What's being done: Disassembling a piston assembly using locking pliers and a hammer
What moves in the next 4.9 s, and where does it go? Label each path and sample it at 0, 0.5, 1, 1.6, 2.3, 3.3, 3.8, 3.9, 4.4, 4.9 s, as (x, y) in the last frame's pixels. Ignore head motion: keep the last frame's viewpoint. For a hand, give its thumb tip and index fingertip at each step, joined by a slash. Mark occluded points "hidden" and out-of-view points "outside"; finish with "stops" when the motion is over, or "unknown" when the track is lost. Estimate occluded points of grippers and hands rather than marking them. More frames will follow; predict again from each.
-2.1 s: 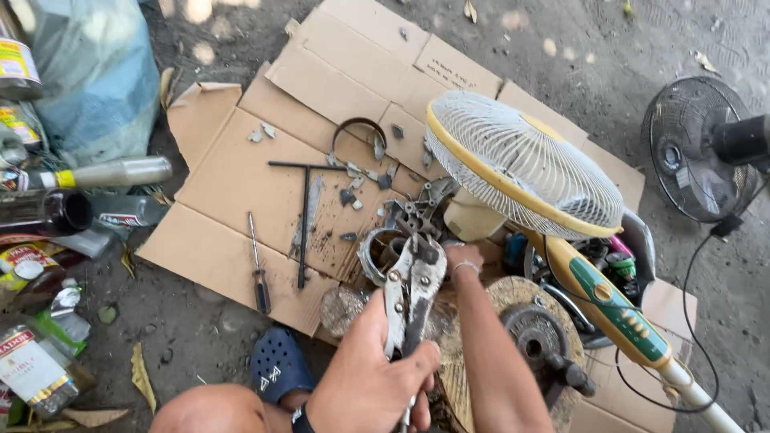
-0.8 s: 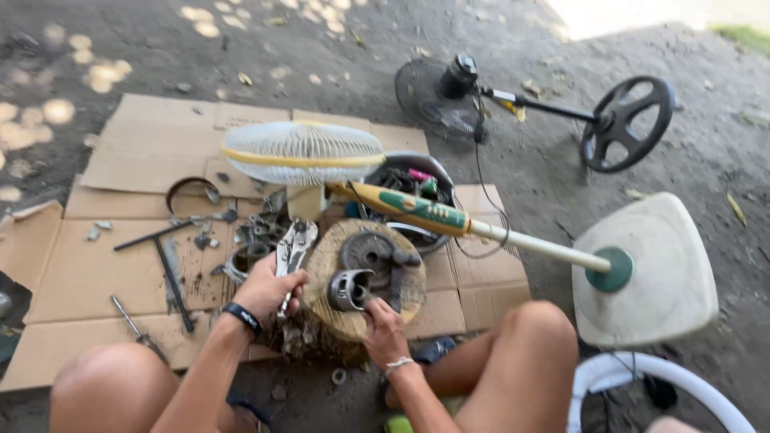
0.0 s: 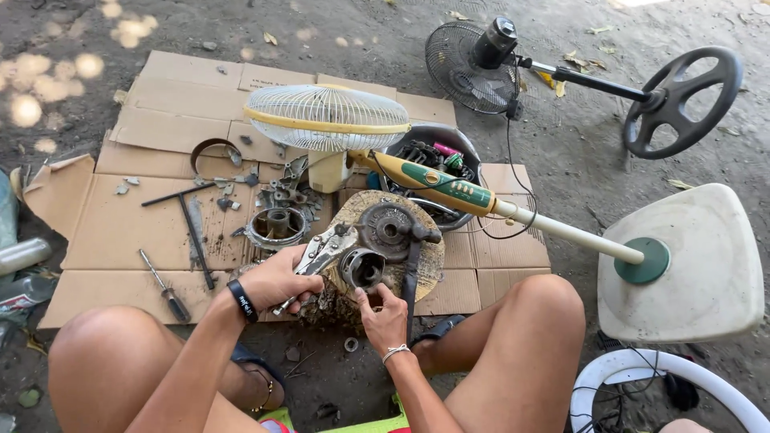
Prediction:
silver locking pliers: (315, 260) (295, 260) (293, 271) (322, 272) (343, 279) (362, 278) (352, 290) (350, 292) (343, 306) (344, 305)
metal piston: (362, 268) (362, 265) (358, 249) stops
left hand: (324, 285)/(320, 274) (286, 290)/(297, 279) (274, 310)/(293, 279) (309, 313)/(323, 275) (337, 308)/(338, 299) (359, 266)/(374, 260) (368, 309)/(369, 307) (358, 319)/(366, 312) (335, 341)/(357, 326) (338, 338)/(349, 335)
right hand: (358, 290)/(366, 301) (358, 287)/(367, 300) (363, 281)/(368, 286) (368, 254)/(367, 242) (393, 255)/(391, 249) (355, 312)/(353, 319) (351, 331)/(344, 341) (347, 337)/(340, 340) (332, 355)/(325, 353) (335, 362)/(331, 354)

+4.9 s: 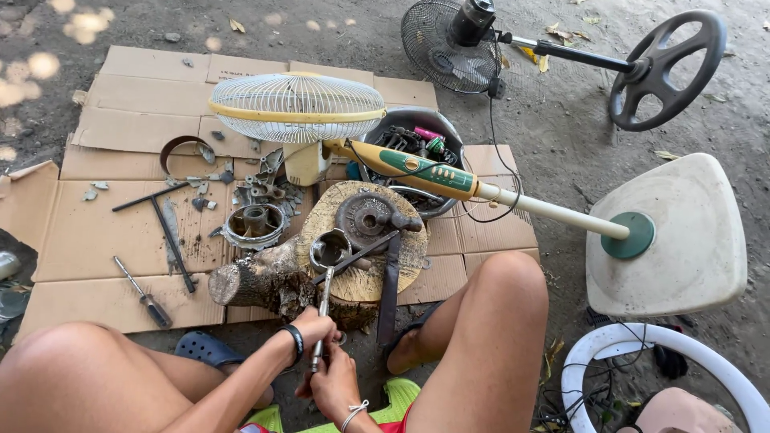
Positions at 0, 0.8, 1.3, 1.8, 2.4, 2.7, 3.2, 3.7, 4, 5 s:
silver locking pliers: (325, 306) (323, 297) (318, 302) (325, 303) (319, 302) (309, 295) (291, 282) (300, 305) (316, 295) (329, 292)
left hand: (322, 340)/(333, 335) (325, 335)/(308, 323) (318, 335)/(300, 331) (320, 334)/(324, 353) (318, 340)/(308, 349) (308, 327)/(306, 331) (264, 328)/(250, 330) (267, 340)/(264, 317) (291, 324)/(284, 293) (306, 330)/(296, 321)
right hand: (318, 365)/(314, 356) (309, 373)/(310, 367) (314, 363)/(309, 358) (315, 361)/(308, 364) (315, 368)/(311, 371) (344, 326)/(350, 316) (379, 303)/(404, 295) (366, 306)/(397, 299) (364, 307)/(396, 299) (363, 305)/(390, 302)

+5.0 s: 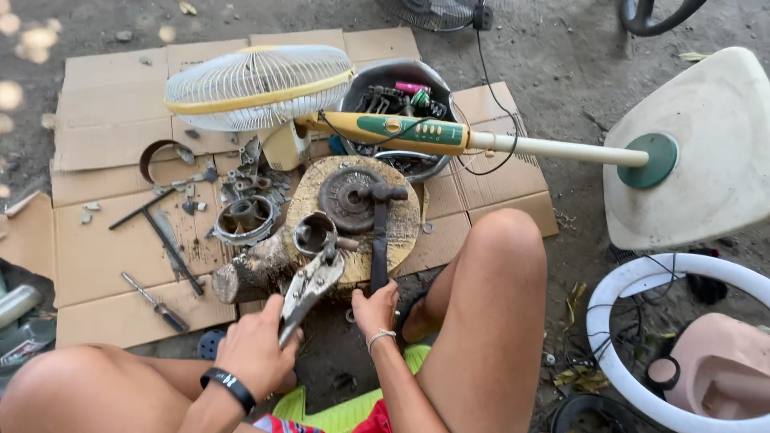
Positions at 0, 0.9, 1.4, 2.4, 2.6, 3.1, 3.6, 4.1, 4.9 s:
silver locking pliers: (309, 289) (255, 236) (266, 241) (232, 262) (242, 252) (251, 254) (246, 258) (216, 267) (247, 231)
metal piston: (315, 233) (315, 233) (320, 237) (329, 221) (326, 215) (322, 212) (318, 217) (322, 219) (326, 223)
left hand: (290, 331)/(278, 324) (259, 283)/(256, 270) (272, 284)/(267, 262) (236, 304)/(237, 292) (247, 300)/(247, 286) (260, 297)/(255, 297) (251, 304)/(248, 297) (218, 321)/(216, 306) (242, 271)/(245, 251)
right hand: (359, 290)/(389, 282) (357, 293)/(391, 278) (326, 233)/(332, 214) (329, 241)/(334, 243) (327, 240)/(330, 244) (320, 241)/(326, 245) (321, 241)/(326, 245) (322, 244)/(328, 247) (315, 247)/(323, 247)

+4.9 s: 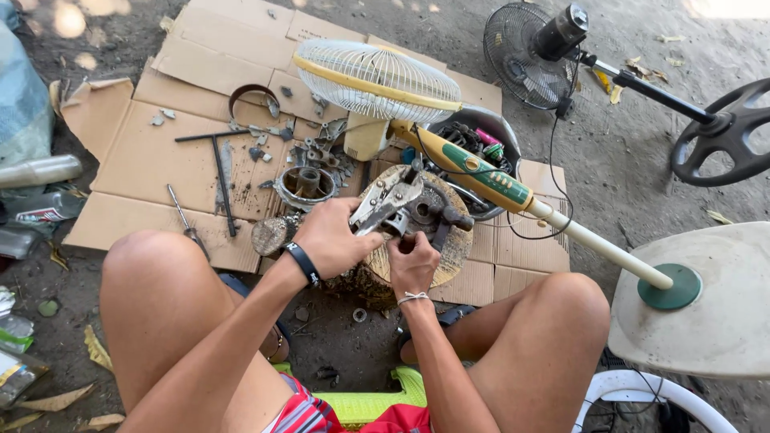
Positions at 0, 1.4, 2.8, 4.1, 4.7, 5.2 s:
left hand: (371, 237)/(370, 220) (380, 231)/(376, 220) (367, 237)/(358, 228) (361, 240)/(356, 235) (378, 244)/(363, 238) (380, 249)/(361, 245)

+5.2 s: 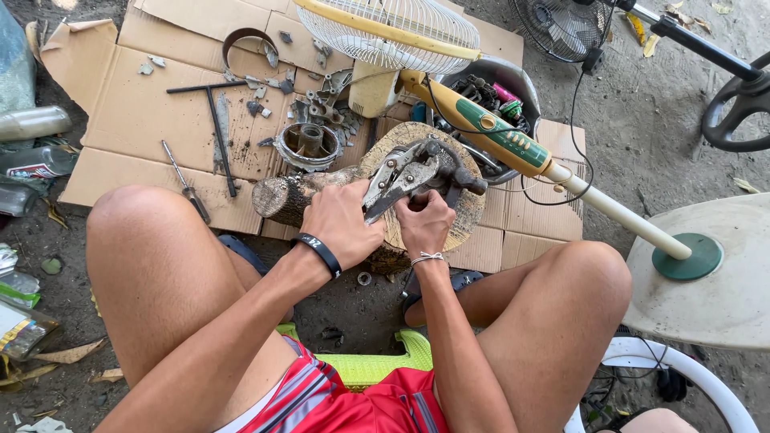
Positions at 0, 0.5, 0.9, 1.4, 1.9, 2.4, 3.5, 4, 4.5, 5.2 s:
silver locking pliers: (397, 179) (395, 179) (399, 180) (395, 176) (401, 181) (393, 185) (379, 172) (380, 178) (387, 172) (392, 180)
metal piston: (421, 192) (415, 195) (384, 202) (384, 202) (384, 202) (384, 202) (384, 202) (384, 202) (384, 202) (419, 197)
ball-peen hammer: (454, 196) (454, 196) (442, 226) (465, 234) (568, 209) (451, 278) (436, 257) (417, 261) (402, 282) (402, 282)
left hand: (387, 216)/(367, 211) (372, 212)/(359, 205) (369, 215)/(358, 204) (366, 218)/(354, 205) (362, 219)/(357, 210) (353, 228)/(348, 215) (354, 214)/(348, 207) (352, 216)/(347, 208) (362, 208)/(354, 203) (365, 215)/(359, 209)
right hand: (406, 201)/(410, 204) (404, 203)/(410, 207) (422, 224)/(457, 227) (454, 229)/(452, 243) (543, 246)/(526, 233) (463, 301)/(474, 301) (422, 261)/(426, 271) (404, 271)/(425, 268) (410, 198)/(428, 170) (408, 210)/(407, 215)

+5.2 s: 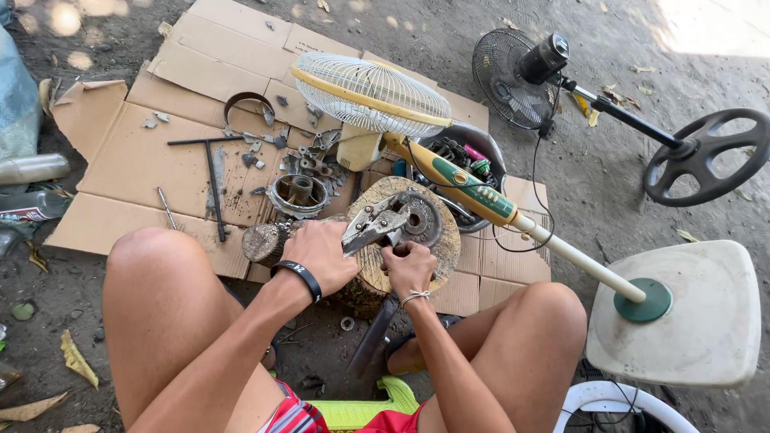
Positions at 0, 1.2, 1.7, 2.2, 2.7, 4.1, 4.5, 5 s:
silver locking pliers: (374, 225) (387, 231) (385, 231) (385, 234) (388, 233) (362, 213) (357, 209) (342, 208)
ball-peen hammer: (385, 315) (399, 301) (442, 296) (448, 285) (594, 259) (476, 291) (450, 300) (440, 318)
left hand: (349, 256)/(344, 251) (357, 258)/(344, 247) (345, 261)/(337, 250) (348, 264)/(338, 256) (351, 265)/(337, 258) (332, 246)/(322, 244) (325, 245)/(321, 239) (314, 242)/(315, 247)
right hand: (389, 252)/(388, 257) (378, 297)/(415, 308) (414, 303)/(418, 312) (437, 303)/(450, 284) (546, 300)/(566, 267) (466, 307)/(464, 319) (440, 309)/(439, 322) (428, 325)/(425, 337)

